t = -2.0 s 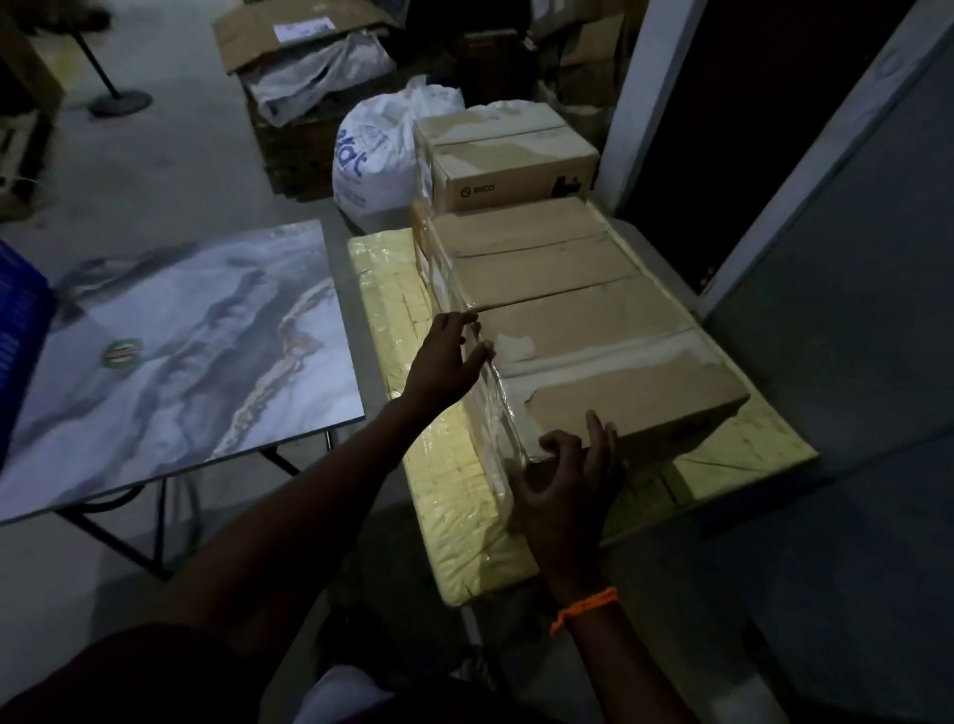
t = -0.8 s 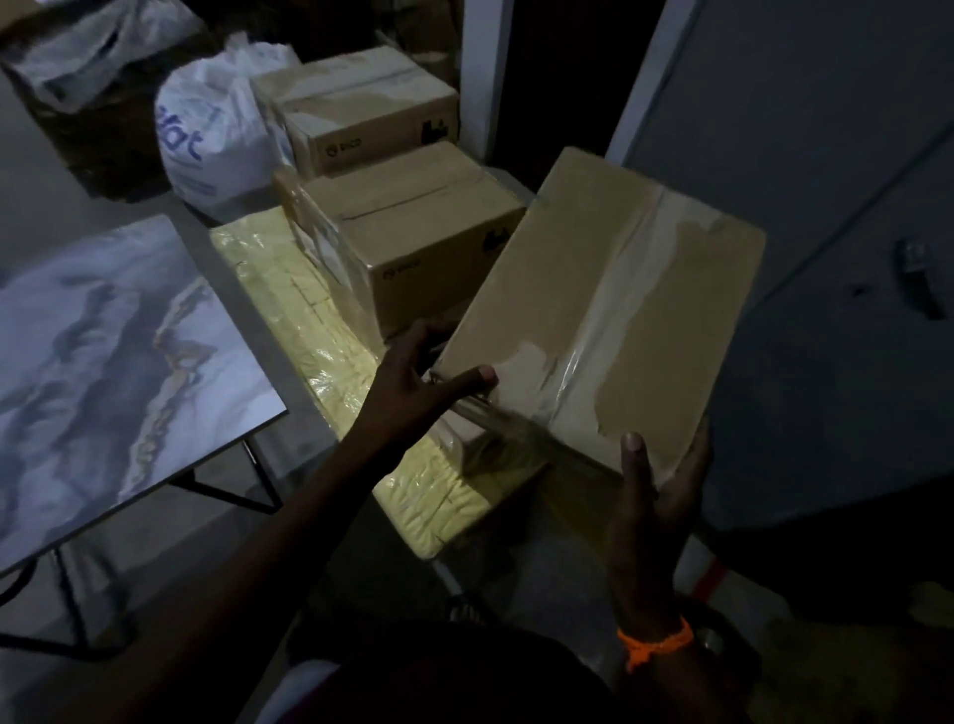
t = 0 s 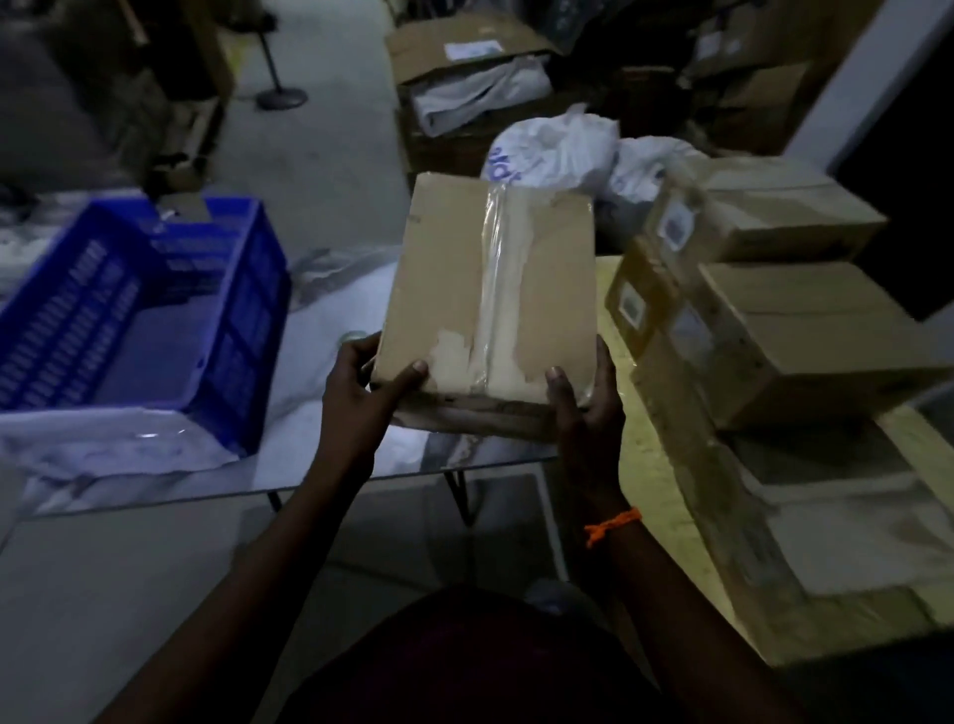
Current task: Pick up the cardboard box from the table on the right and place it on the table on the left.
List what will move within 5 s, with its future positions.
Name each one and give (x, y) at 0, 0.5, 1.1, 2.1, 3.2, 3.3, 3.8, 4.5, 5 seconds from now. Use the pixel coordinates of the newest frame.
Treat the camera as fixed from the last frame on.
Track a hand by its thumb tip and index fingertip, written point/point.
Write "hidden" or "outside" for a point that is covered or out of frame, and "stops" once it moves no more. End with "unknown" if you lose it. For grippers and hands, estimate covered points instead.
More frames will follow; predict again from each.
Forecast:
taped brown cardboard box: (492, 302) (395, 339) (430, 337) (412, 264) (414, 268) (414, 267) (413, 244) (418, 305) (420, 324)
left hand: (419, 366)/(389, 337) (369, 394)/(339, 391) (395, 388)/(369, 390) (351, 290)/(324, 271) (338, 262)/(332, 256) (343, 265)/(336, 246) (366, 275)/(319, 242) (372, 352)/(355, 352) (353, 303)/(336, 308)
right hand: (552, 364)/(598, 331) (460, 364)/(468, 329) (499, 344)/(496, 325) (476, 225)/(464, 223) (487, 227)/(473, 232) (476, 223)/(465, 223) (470, 247)/(474, 195) (519, 344)/(506, 336) (468, 275)/(471, 275)

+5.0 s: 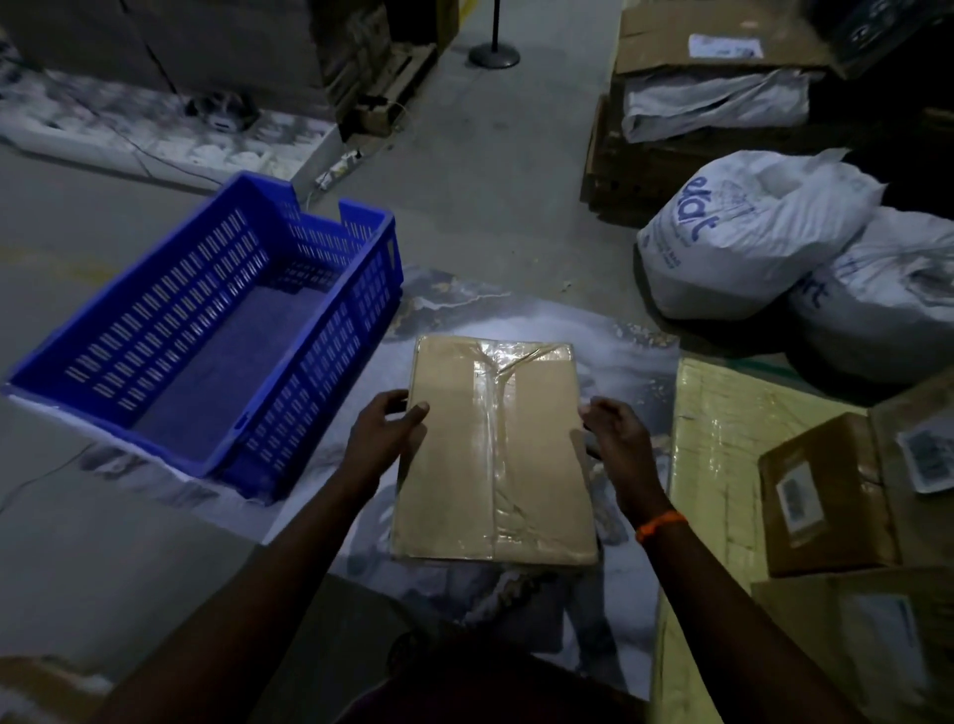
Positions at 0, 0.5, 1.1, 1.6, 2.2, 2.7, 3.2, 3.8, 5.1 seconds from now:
taped brown cardboard box: (495, 451) (495, 452) (494, 396) (533, 415) (460, 414) (481, 436) (497, 450) (511, 399) (513, 450)
left hand: (425, 403)/(410, 392) (418, 334)/(428, 348) (370, 366)/(387, 381) (424, 399)/(418, 392) (348, 411)/(367, 380) (349, 417)/(361, 413) (385, 446)/(373, 394) (395, 387)/(390, 366) (419, 386)/(406, 371)
right hand: (581, 410)/(586, 405) (596, 355)/(565, 372) (632, 417)/(611, 401) (672, 429)/(656, 423) (549, 424)/(569, 408) (604, 426)/(603, 414) (615, 430)/(617, 423) (640, 397)/(635, 390) (617, 369)/(606, 382)

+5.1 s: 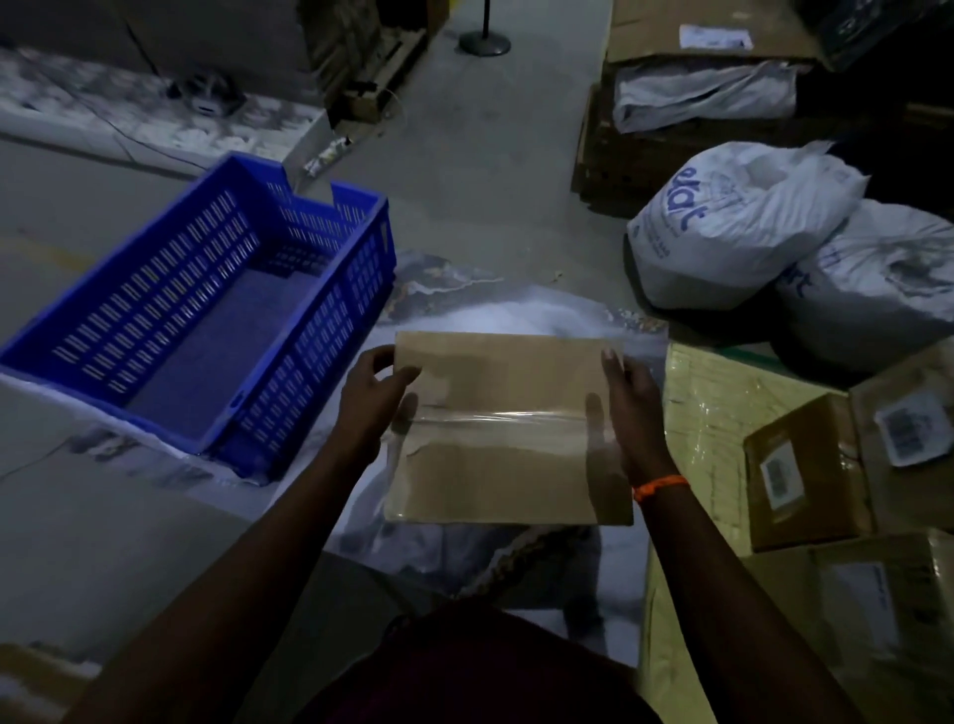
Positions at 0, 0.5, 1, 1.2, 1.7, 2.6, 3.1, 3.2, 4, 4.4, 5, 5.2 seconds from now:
taped brown cardboard box: (508, 427) (503, 400) (503, 415) (502, 413) (500, 414) (505, 393) (494, 409) (494, 422) stops
left hand: (415, 365)/(402, 350) (386, 415)/(376, 422) (492, 419)/(490, 368) (489, 418)/(486, 379) (456, 423)/(445, 369) (419, 391)/(392, 337) (399, 458)/(375, 435) (403, 484)/(379, 459) (484, 414)/(474, 372) (472, 485)/(457, 439) (468, 472)/(441, 417) (438, 407)/(397, 381)
right hand: (610, 346)/(598, 361) (630, 435)/(633, 428) (510, 413)/(523, 362) (507, 413)/(516, 367) (537, 425)/(558, 370) (580, 379)/(611, 342) (599, 472)/(613, 459) (599, 487)/(613, 479) (500, 405)/(520, 368) (513, 484)/(535, 437) (534, 458)/(555, 421) (566, 406)/(594, 383)

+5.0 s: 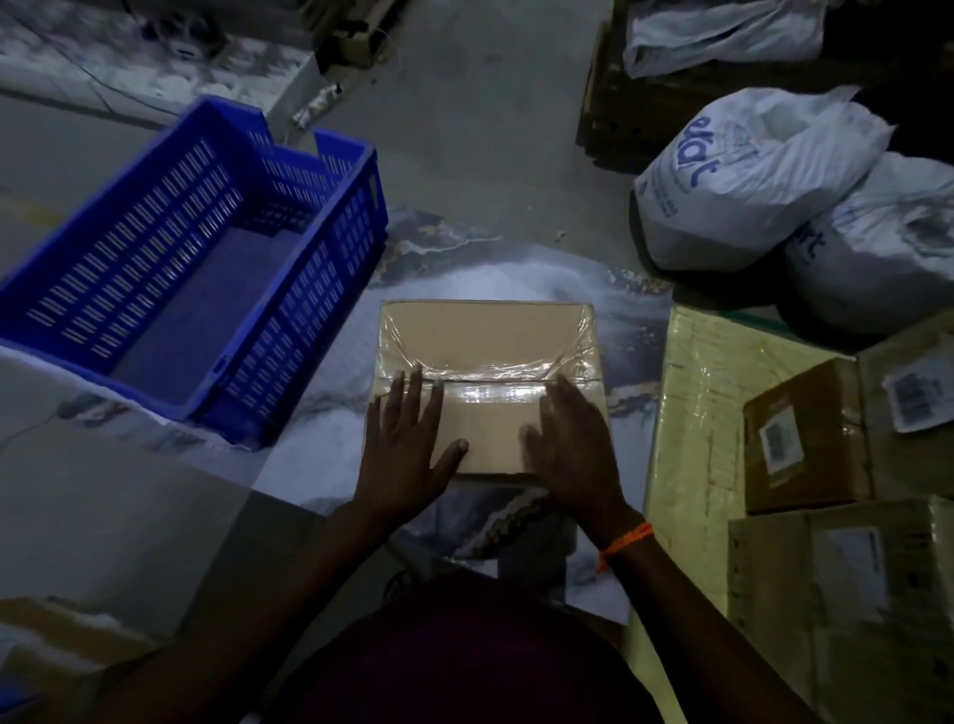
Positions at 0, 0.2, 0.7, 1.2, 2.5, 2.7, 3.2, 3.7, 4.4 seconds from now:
taped brown cardboard box: (489, 388) (488, 391) (496, 352) (502, 361) (499, 365) (499, 363) (505, 370) (492, 353) (484, 384)
left hand: (460, 439)/(432, 383) (429, 372)/(387, 346) (399, 327)/(369, 303) (371, 361)/(368, 363) (453, 414)/(446, 359) (459, 415)/(448, 355) (426, 336)/(388, 298) (370, 347)/(368, 352) (449, 383)/(437, 336)
right hand: (528, 424)/(551, 387) (562, 372)/(592, 348) (598, 332)/(613, 317) (656, 404)/(629, 398) (538, 415)/(556, 368) (545, 415)/(558, 368) (610, 330)/(618, 318) (618, 358)/(622, 361) (502, 385)/(529, 344)

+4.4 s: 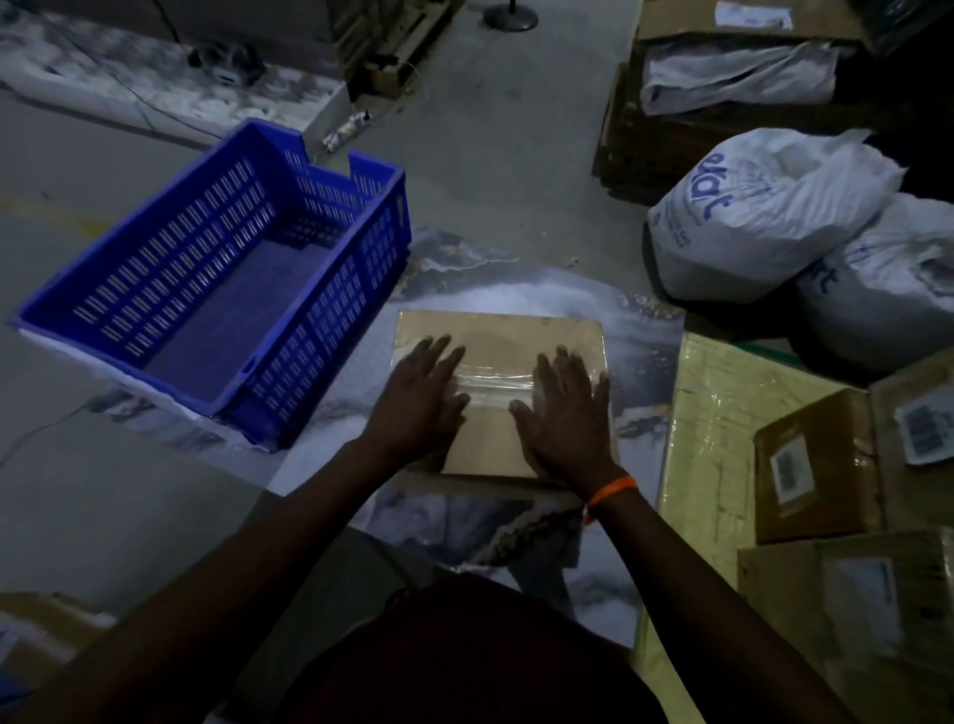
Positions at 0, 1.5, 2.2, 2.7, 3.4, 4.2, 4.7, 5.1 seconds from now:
taped brown cardboard box: (499, 396) (500, 398) (511, 369) (467, 363) (494, 353) stops
left hand: (466, 393)/(457, 347) (453, 442)/(424, 391) (474, 452)/(433, 397) (418, 342)/(366, 259) (477, 356)/(458, 311) (482, 344)/(464, 291) (473, 403)/(460, 343) (447, 354)/(424, 298)
right hand: (517, 398)/(544, 360) (561, 447)/(587, 409) (606, 371)/(611, 354) (468, 418)/(457, 362) (519, 348)/(517, 316) (508, 346)/(515, 307) (532, 384)/(545, 338) (561, 338)/(565, 309)

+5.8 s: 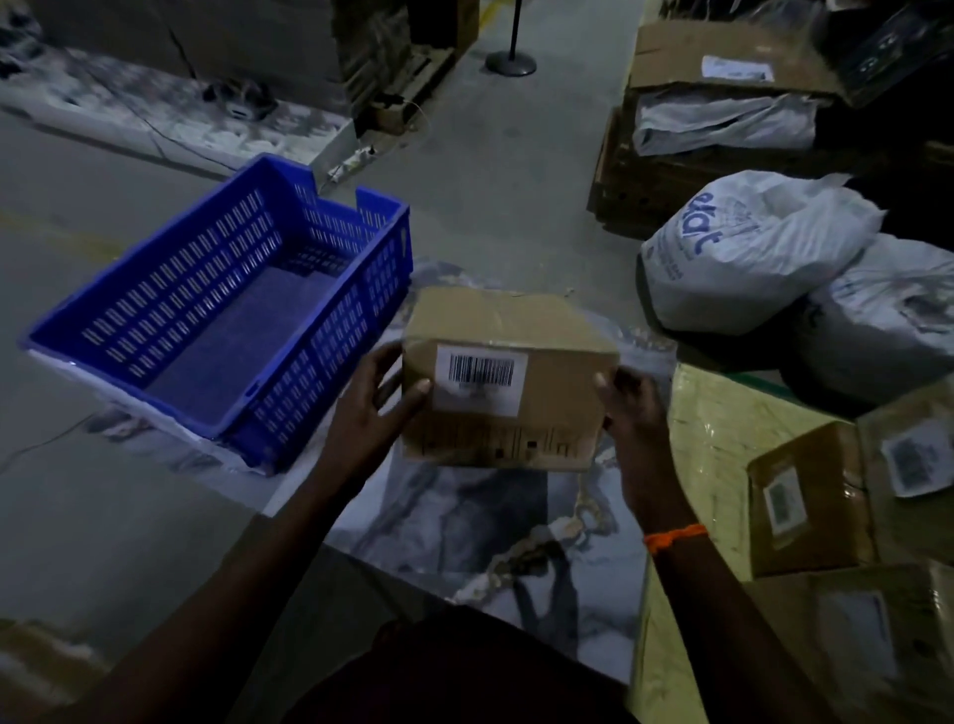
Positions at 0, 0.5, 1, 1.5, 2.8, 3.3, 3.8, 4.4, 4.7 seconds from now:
taped brown cardboard box: (504, 381) (494, 420) (495, 422) (508, 388) (506, 419) (509, 420) (510, 417) (511, 408) (505, 407)
left hand: (427, 388)/(407, 344) (404, 451)/(405, 458) (446, 356)/(432, 353) (426, 309)/(414, 314) (483, 404)/(487, 370) (473, 460)/(476, 417) (474, 463)/(480, 413) (427, 446)/(418, 426) (423, 357)/(410, 346)
right hand: (596, 376)/(602, 369) (583, 470)/(581, 466) (556, 356)/(556, 370) (598, 332)/(600, 321) (507, 404)/(516, 363) (529, 470)/(540, 422) (537, 481)/(543, 423) (567, 483)/(575, 463) (581, 400)/(580, 379)

